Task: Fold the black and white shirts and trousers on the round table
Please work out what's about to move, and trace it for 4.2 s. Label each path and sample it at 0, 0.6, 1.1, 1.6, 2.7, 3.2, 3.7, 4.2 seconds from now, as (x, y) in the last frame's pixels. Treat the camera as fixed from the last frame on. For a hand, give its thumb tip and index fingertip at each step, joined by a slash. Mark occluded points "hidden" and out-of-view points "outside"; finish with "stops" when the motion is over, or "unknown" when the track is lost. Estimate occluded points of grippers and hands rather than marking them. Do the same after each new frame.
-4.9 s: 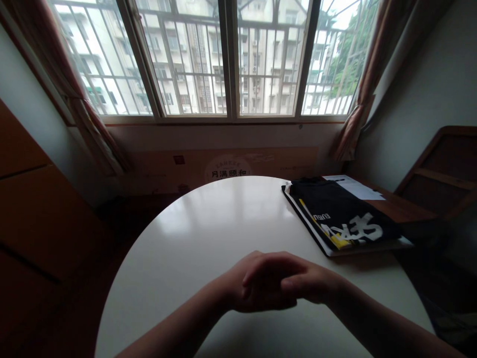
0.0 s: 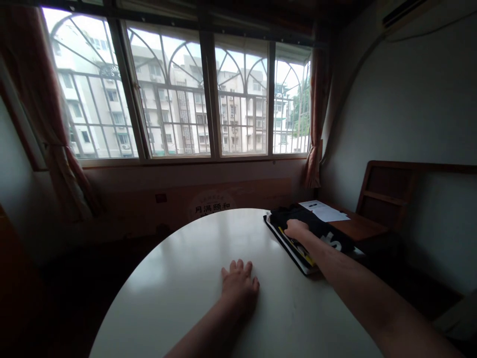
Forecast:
black T-shirt with white and yellow print: (313, 226) (281, 218) (235, 254) (230, 279) (239, 271) (237, 293) (223, 312) (239, 291)
left hand: (255, 279)/(251, 266) (241, 260)/(240, 248) (235, 254)/(241, 253) (227, 245)/(245, 252) (187, 238)/(196, 237) (199, 281)/(201, 277) (202, 247)/(198, 260) (196, 245)/(195, 244)
right hand: (286, 231)/(286, 228) (295, 198)/(290, 195) (262, 176)/(253, 180) (247, 252)/(244, 249) (290, 262)/(282, 277) (251, 283)/(248, 270) (239, 295)/(238, 263) (286, 225)/(285, 226)

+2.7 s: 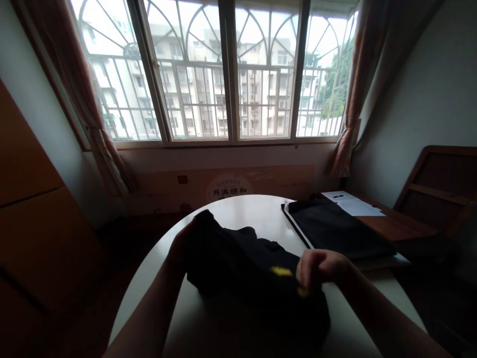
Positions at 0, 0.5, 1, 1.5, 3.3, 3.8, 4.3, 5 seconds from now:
black T-shirt with white and yellow print: (250, 273) (247, 291) (231, 308) (249, 291) hidden (175, 283) (173, 277) (180, 248)
left hand: (199, 221)/(208, 220) (208, 267)/(211, 263) (214, 231)/(210, 243) (208, 227)/(208, 227) unknown
right hand: (313, 264)/(300, 276) (263, 272)/(261, 258) (250, 283)/(250, 250) (309, 217)/(307, 218) (309, 325)/(264, 315) (302, 328)/(261, 314) (291, 319)/(258, 308) (273, 288)/(253, 284)

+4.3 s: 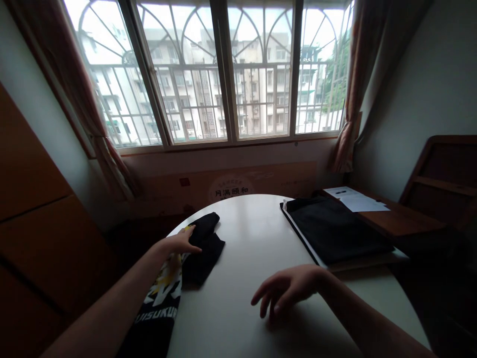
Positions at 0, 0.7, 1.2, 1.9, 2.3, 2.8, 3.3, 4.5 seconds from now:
black T-shirt with white and yellow print: (171, 278) (178, 254) (187, 249) (184, 256) (187, 243) (186, 254) (174, 264) (168, 283)
left hand: (199, 252)/(194, 230) (197, 212)/(198, 208) (191, 206)/(186, 203) (203, 214)/(202, 210) (196, 208)/(196, 202) (214, 215)/(212, 212) (187, 224)/(181, 228) (193, 239)/(196, 230)
right hand: (280, 318)/(252, 307) (266, 287)/(248, 283) (265, 282)/(248, 279) (265, 280)/(249, 278) (264, 278)/(249, 277) (263, 274)/(249, 275) (265, 275)/(251, 272) (264, 282)/(251, 278)

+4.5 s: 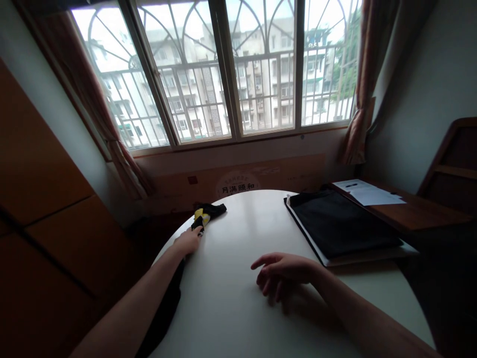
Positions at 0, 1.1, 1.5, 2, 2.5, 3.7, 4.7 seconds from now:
black T-shirt with white and yellow print: (177, 273) (175, 267) (171, 253) stops
plain black shirt: (339, 224) (339, 224) (339, 224) (339, 224) (343, 219) (273, 288) (261, 297)
left hand: (199, 233)/(202, 225) (194, 237)/(199, 237) (176, 286)/(183, 288) (244, 268)/(239, 276) (258, 266)/(250, 276) (242, 259)/(236, 238) (252, 264)/(255, 254)
right hand: (261, 274)/(251, 270) (263, 272)/(251, 270) (263, 274)/(252, 271) (284, 234)/(278, 228) (307, 226)/(312, 229) (275, 243)/(270, 230) (270, 276)/(250, 277)

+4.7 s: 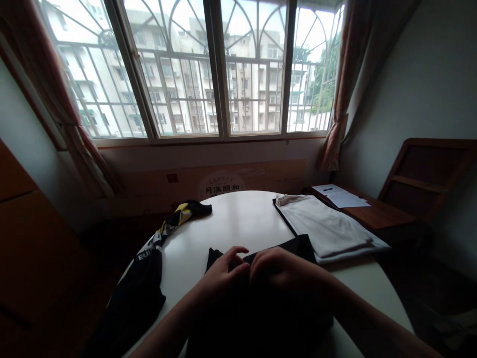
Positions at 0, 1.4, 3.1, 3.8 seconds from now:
plain black shirt: (257, 303) (248, 303) (240, 303) (232, 301)
right hand: (270, 279)/(249, 281) (278, 242)/(284, 254) (269, 262)/(265, 260) (288, 224)/(284, 226)

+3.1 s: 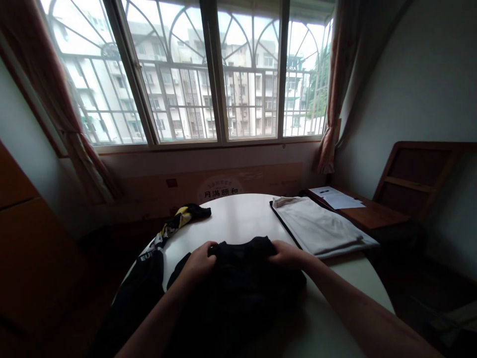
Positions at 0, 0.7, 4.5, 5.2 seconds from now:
plain black shirt: (238, 293) (230, 289) (146, 274) (158, 258)
left hand: (212, 257)/(217, 244) (195, 211)/(199, 211) (130, 324)/(138, 299) (242, 258)/(242, 255)
right hand: (266, 259)/(262, 258) (282, 223)/(279, 225) (205, 218)/(196, 207) (262, 225)/(251, 214)

